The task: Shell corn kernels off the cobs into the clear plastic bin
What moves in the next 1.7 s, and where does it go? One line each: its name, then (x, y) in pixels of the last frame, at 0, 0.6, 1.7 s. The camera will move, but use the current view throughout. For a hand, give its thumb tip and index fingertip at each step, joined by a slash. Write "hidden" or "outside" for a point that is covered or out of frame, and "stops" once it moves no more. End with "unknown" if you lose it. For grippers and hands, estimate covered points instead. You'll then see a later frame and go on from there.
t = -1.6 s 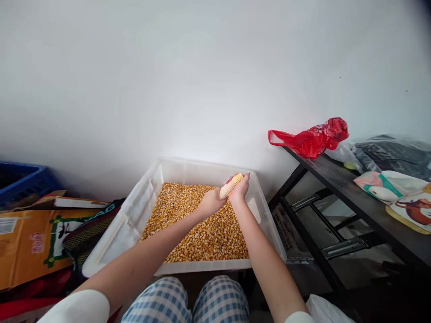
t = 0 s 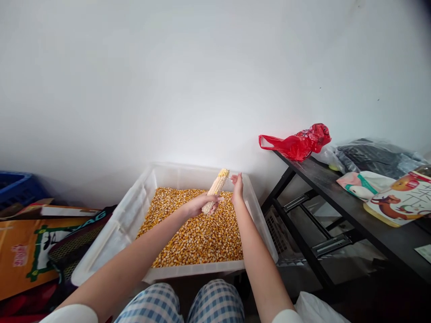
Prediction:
left hand: (221, 199)/(217, 203) (219, 201)/(219, 196) (202, 178)/(207, 188)
right hand: (242, 173)/(233, 176) (226, 175)/(222, 175) (229, 175)/(226, 178)

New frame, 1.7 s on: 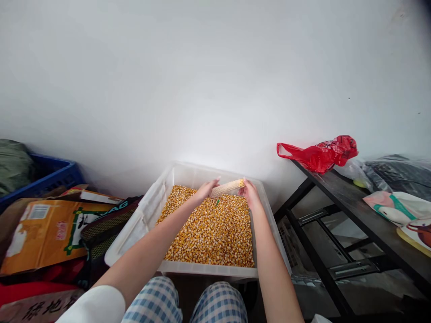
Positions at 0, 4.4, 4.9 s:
small green-handled tool: (218, 203) hidden (226, 185)
right hand: (245, 180)/(241, 182) (213, 210)/(214, 212) (230, 188)/(226, 186)

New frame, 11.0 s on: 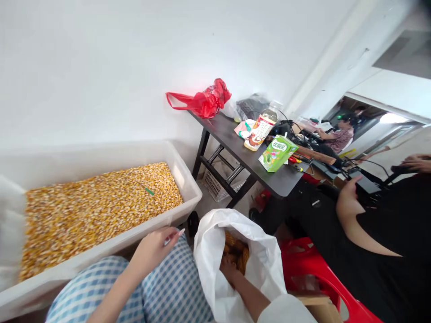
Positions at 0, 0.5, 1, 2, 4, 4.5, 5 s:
short, thick yellow corn ear: hidden hidden (239, 249) (157, 197) (47, 217) stops
medium yellow corn ear with pale tip: hidden hidden (251, 259) (179, 195) (99, 211) stops
left hand: (179, 234)/(175, 243) (174, 243)/(173, 250) (150, 255)/(154, 257) (138, 213)/(147, 199) (182, 225)/(182, 210) (182, 225)/(181, 210) (179, 226)/(179, 210)

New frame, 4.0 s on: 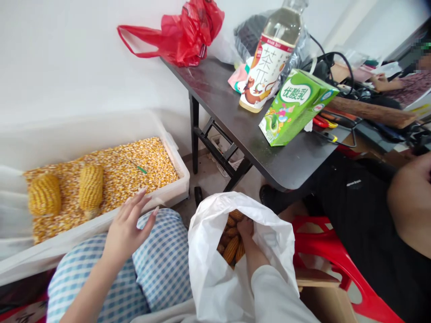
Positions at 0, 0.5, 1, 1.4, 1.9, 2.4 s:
long yellow corn ear: hidden hidden hidden (256, 273) outside outside
left hand: (155, 215)/(153, 198) (154, 216)/(151, 199) (144, 221)/(140, 201) (107, 253)/(109, 234) outside/(13, 270) outside

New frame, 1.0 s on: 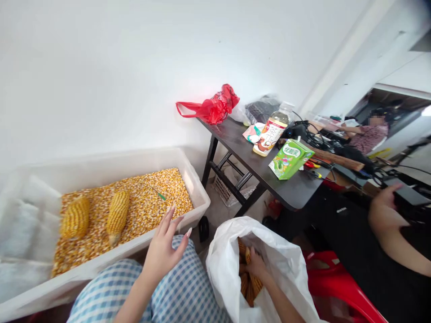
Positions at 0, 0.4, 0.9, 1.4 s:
long yellow corn ear: hidden (284, 278) (131, 255) (9, 300)
left hand: (186, 235)/(186, 218) (161, 262)/(165, 243) (98, 286)/(125, 257) (9, 271)/(48, 258)

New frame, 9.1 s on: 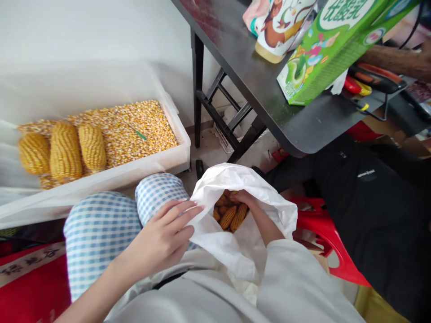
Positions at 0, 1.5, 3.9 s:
small yellow corn ear: hidden (240, 229) outside

